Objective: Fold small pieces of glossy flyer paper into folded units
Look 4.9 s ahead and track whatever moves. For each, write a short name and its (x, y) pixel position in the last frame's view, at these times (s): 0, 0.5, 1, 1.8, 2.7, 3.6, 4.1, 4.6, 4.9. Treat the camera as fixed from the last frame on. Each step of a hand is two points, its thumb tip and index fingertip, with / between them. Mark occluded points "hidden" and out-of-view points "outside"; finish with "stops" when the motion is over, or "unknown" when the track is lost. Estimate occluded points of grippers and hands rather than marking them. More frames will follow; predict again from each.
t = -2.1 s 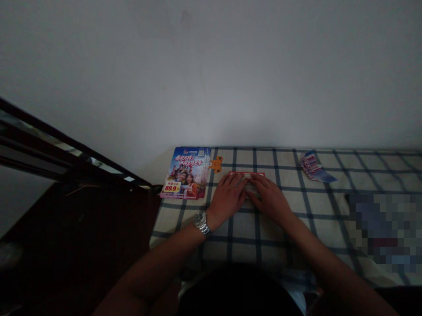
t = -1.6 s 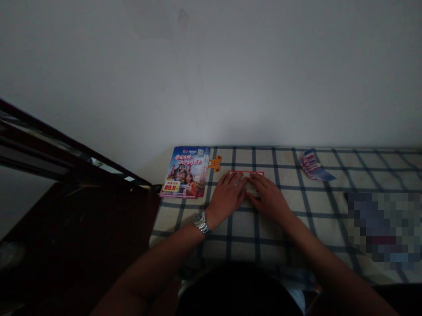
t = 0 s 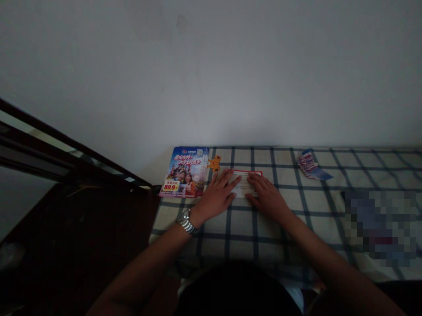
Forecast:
left hand: (234, 195)/(242, 178) (226, 194)/(239, 182) (232, 203)/(245, 196) (241, 204)/(245, 193) (243, 203)/(248, 193) (236, 174)/(237, 170) stops
right hand: (248, 194)/(247, 180) (248, 194)/(247, 179) (249, 194)/(247, 180) (254, 188)/(248, 178) stops

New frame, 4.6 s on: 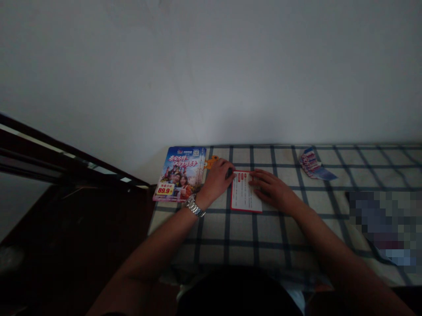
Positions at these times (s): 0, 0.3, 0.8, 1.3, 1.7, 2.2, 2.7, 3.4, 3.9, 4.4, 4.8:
left hand: (234, 174)/(235, 172) (234, 174)/(235, 172) (248, 200)/(250, 195) (252, 207)/(255, 195) stops
right hand: (257, 191)/(249, 184) (256, 191)/(248, 184) (256, 191)/(250, 185) (257, 191)/(248, 184) (261, 189)/(255, 183) (262, 191)/(260, 190) (261, 184)/(259, 184) (265, 179)/(263, 179) (262, 188)/(261, 188) (263, 206)/(259, 190) (264, 210)/(260, 191)

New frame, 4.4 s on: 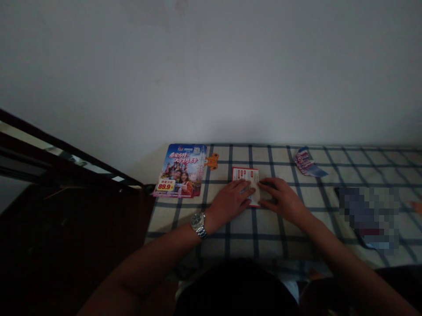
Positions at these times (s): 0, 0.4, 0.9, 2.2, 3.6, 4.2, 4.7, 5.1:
left hand: (250, 201)/(256, 191) (250, 201)/(256, 191) (249, 200)/(255, 191) (251, 195)/(252, 189) (238, 175)/(240, 169) (236, 177)/(238, 172) (237, 176)/(237, 175) (242, 179)/(241, 181)
right hand: (261, 201)/(257, 186) (262, 205)/(258, 187) (262, 208)/(256, 197) (261, 191)/(257, 191) (256, 178)/(258, 177) (255, 178)/(256, 173) (255, 176)/(256, 168) (250, 175)/(250, 166)

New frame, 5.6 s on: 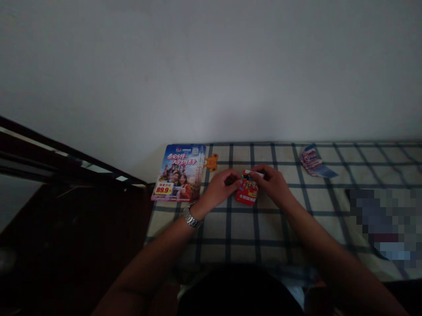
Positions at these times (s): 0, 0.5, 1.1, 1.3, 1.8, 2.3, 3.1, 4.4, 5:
red and white flyer piece: (247, 189) (247, 194) (247, 194) (246, 194) (244, 189) (244, 189) (244, 189) (248, 193) (246, 197)
left hand: (243, 182)/(241, 182) (243, 179)/(241, 179) (244, 180)/(241, 180) (242, 178)/(239, 180) (238, 174)/(235, 177) (238, 174)/(236, 177) (238, 174)/(236, 177) (237, 178)/(235, 181) (242, 180)/(239, 181)
right hand: (250, 174)/(251, 175) (248, 178)/(249, 179) (247, 180)/(248, 180) (247, 179)/(247, 179) (253, 175)/(248, 174) (255, 176)/(250, 176) (254, 175)/(248, 175) (253, 176)/(251, 180) (249, 180)/(247, 184)

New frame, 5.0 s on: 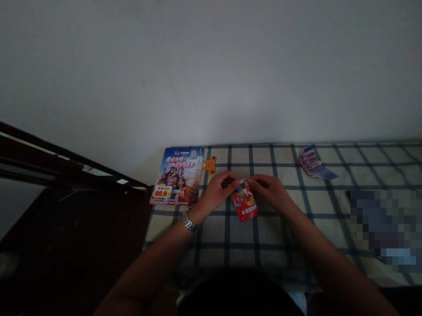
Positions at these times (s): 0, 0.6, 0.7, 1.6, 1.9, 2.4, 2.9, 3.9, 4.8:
red and white flyer piece: (245, 200) (246, 201) (245, 203) (246, 202) (248, 201) (243, 191) (246, 193) (245, 198) (246, 197)
left hand: (241, 183)/(238, 184) (240, 184)/(236, 186) (241, 185)/(239, 186) (240, 182)/(238, 185) (242, 183)/(240, 187) (234, 175)/(233, 179) (238, 179)/(236, 182) (242, 186)/(241, 188) (239, 183)/(239, 184)
right hand: (248, 183)/(246, 186) (245, 186)/(245, 192) (244, 188)/(244, 194) (244, 187)/(244, 192) (244, 187)/(244, 192) (254, 178)/(246, 173) (247, 185)/(244, 186) (244, 188)/(244, 192) (247, 185)/(244, 188)

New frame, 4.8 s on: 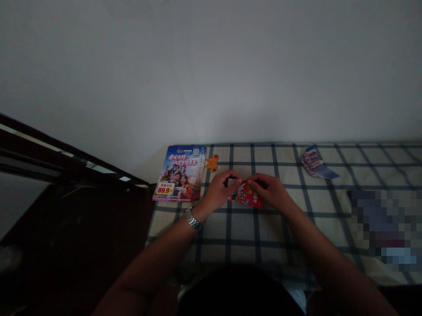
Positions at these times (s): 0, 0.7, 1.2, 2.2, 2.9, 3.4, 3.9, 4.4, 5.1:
red and white flyer piece: (247, 195) (247, 196) (244, 192) (243, 191) (243, 193) (244, 191) (246, 183) (250, 195) (247, 192)
left hand: (241, 181)/(240, 182) (242, 184)/(242, 185) (243, 183)/(241, 185) (241, 181)/(239, 183) (241, 182)/(240, 184) (244, 181)/(242, 180) (237, 175)/(235, 174) (244, 183)/(244, 183) (240, 179)/(238, 181)
right hand: (248, 183)/(246, 186) (247, 185)/(245, 187) (248, 185)/(248, 190) (250, 182)/(249, 188) (251, 183)/(250, 189) (251, 182)/(251, 187) (256, 176)/(256, 180) (252, 179)/(254, 184) (251, 180)/(252, 180)

